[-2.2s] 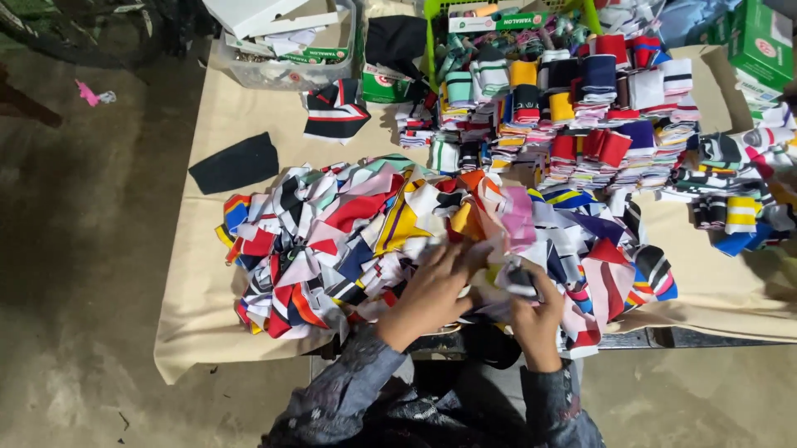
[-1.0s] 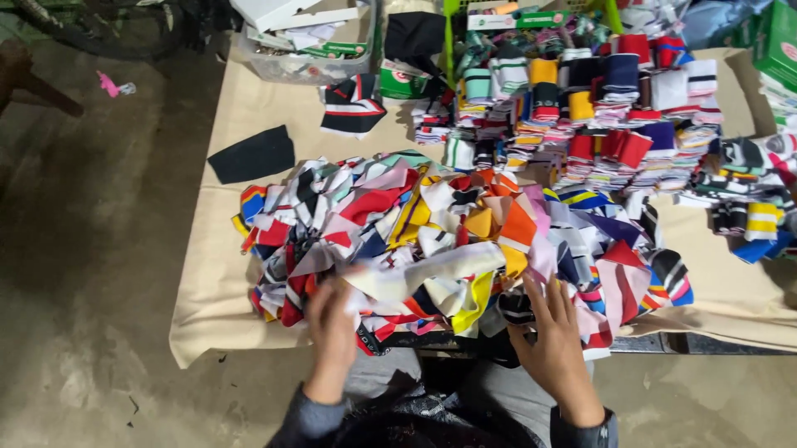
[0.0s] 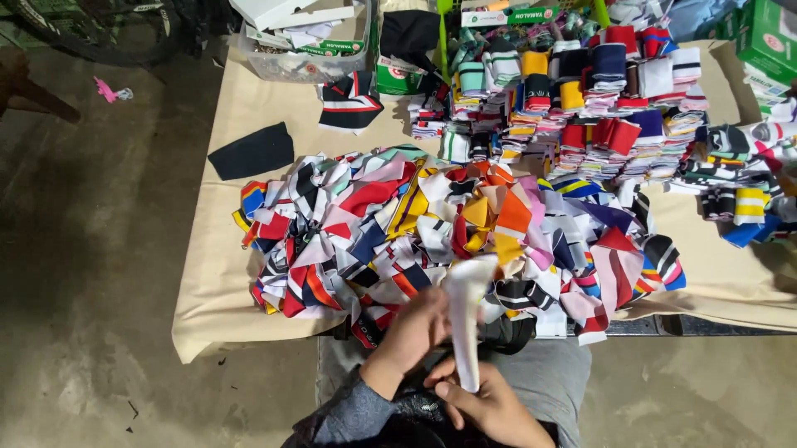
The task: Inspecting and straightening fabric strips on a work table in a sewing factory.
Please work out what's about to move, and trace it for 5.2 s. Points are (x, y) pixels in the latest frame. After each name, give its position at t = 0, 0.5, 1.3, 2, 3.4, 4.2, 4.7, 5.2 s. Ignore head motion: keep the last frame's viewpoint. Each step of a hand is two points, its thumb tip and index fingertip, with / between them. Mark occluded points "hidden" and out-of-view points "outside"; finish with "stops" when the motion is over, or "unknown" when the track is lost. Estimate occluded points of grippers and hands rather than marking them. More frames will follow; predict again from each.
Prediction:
white fabric strip with yellow and purple stripes: (466, 317) (398, 319) (447, 347) (466, 335) (444, 322) (426, 337) (449, 328) (439, 323)
left hand: (437, 294)/(473, 299) (334, 269)/(360, 245) (333, 263)/(343, 266) (336, 269)/(344, 265) (443, 322)/(450, 306) (377, 306)/(376, 297) (439, 328)/(436, 323) (439, 330)/(440, 310)
right hand: (436, 388)/(427, 385) (512, 394)/(513, 394) (577, 432)/(573, 434) (624, 388)/(614, 382) (453, 339)/(455, 336) (499, 332)/(490, 326) (456, 324)/(454, 327) (456, 330)/(441, 322)

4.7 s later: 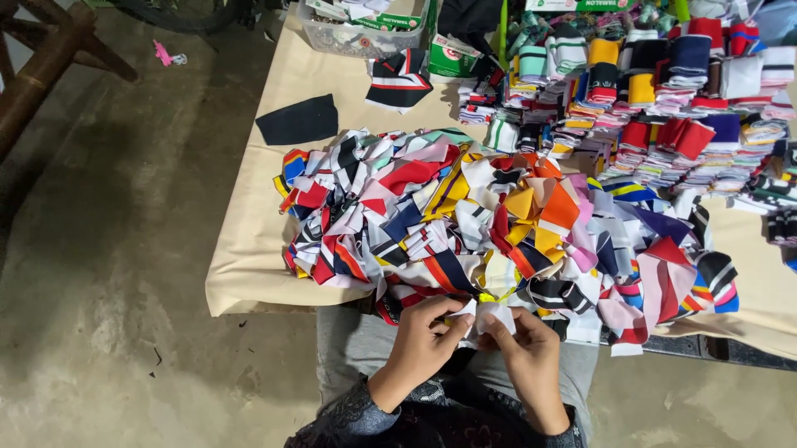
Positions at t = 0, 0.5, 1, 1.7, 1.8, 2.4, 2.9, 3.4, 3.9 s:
white fabric strip with yellow and purple stripes: (481, 320) (470, 314) (468, 318) (466, 340) (465, 337) (460, 337) (476, 327) (474, 307) (474, 310)
left hand: (471, 318)/(468, 313) (472, 320)/(473, 300) (466, 320)/(472, 319) (459, 313)/(463, 312) (463, 325)/(458, 318) (440, 317)/(445, 304) (410, 288)/(412, 282) (395, 275)/(400, 265) (391, 277)/(396, 261)
right hand: (487, 318)/(484, 320) (485, 324)/(470, 314) (472, 326)/(477, 310) (465, 345)/(466, 350) (467, 343)/(468, 351) (464, 359)/(457, 344) (521, 364)/(512, 355) (543, 341)/(531, 328) (550, 336)/(540, 332)

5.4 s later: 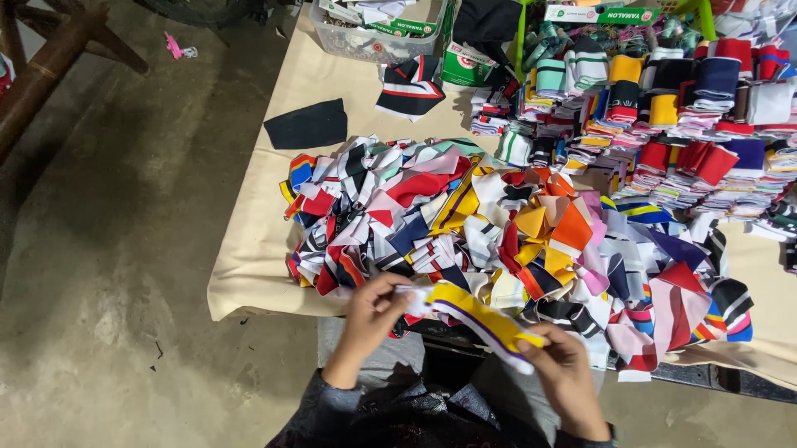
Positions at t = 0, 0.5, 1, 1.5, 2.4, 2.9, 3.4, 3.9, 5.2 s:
white fabric strip with yellow and purple stripes: (473, 317) (468, 333) (465, 327) (462, 324) (468, 326) (470, 323) (472, 292) (475, 285) (486, 289)
left hand: (411, 299)/(413, 290) (461, 329)/(461, 322) (461, 326)/(461, 317) (463, 329)/(462, 317) (470, 334)/(469, 332) (461, 323)/(468, 318) (470, 310)/(474, 283) (460, 278)/(462, 265) (458, 282)/(457, 267)
right hand: (519, 347)/(515, 341) (469, 341)/(467, 336) (469, 340)/(463, 330) (468, 343)/(464, 327) (480, 333)/(476, 319) (480, 346)/(494, 290) (483, 303)/(480, 300) (486, 304)/(482, 295) (519, 285)/(514, 287)

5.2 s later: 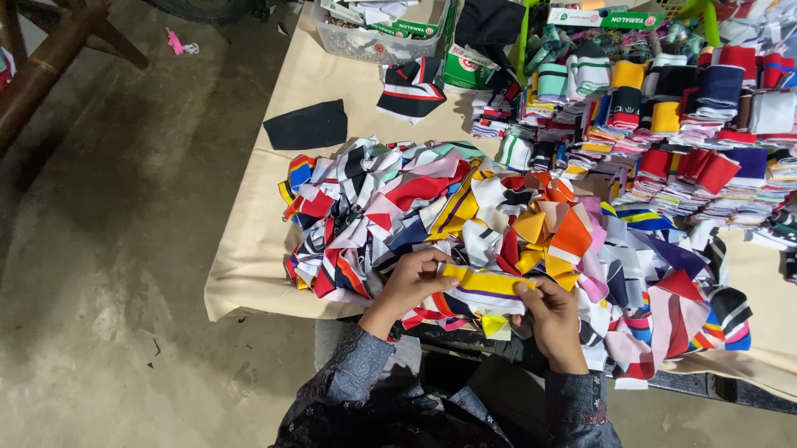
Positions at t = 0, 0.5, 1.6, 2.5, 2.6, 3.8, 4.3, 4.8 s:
white fabric strip with yellow and purple stripes: (486, 290) (482, 296) (468, 298) (458, 300) (458, 301) stops
left hand: (458, 283)/(457, 268) (464, 295)/(470, 278) (457, 292)/(471, 286) (459, 292)/(466, 291) (460, 295)/(468, 290) (456, 287)/(466, 283) stops
right hand: (519, 287)/(514, 289) (509, 274)/(506, 277) (488, 270)/(489, 263) (471, 292)/(468, 276) (470, 294)/(467, 276) (468, 280)/(465, 276) (473, 282)/(472, 271) (465, 289)/(466, 275)

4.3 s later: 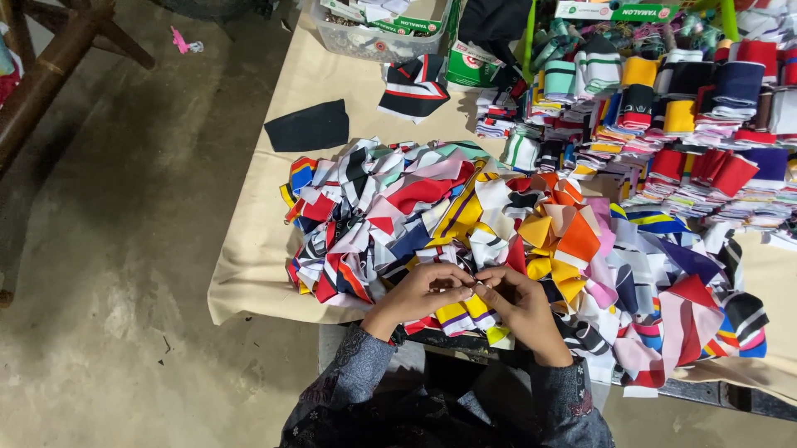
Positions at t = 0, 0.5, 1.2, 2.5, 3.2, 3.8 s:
white fabric strip with yellow and purple stripes: (464, 311) (464, 313) (471, 310) (485, 294) stops
left hand: (469, 294)/(476, 287) (470, 299)/(473, 287) (471, 297)/(475, 280) (484, 282)/(479, 279) (483, 282)/(482, 279) (471, 295)/(478, 282)
right hand: (478, 288)/(477, 276) (470, 295)/(471, 281) (471, 299)/(477, 277) (498, 282)/(490, 276) (496, 281)/(489, 272) (486, 295)/(485, 278)

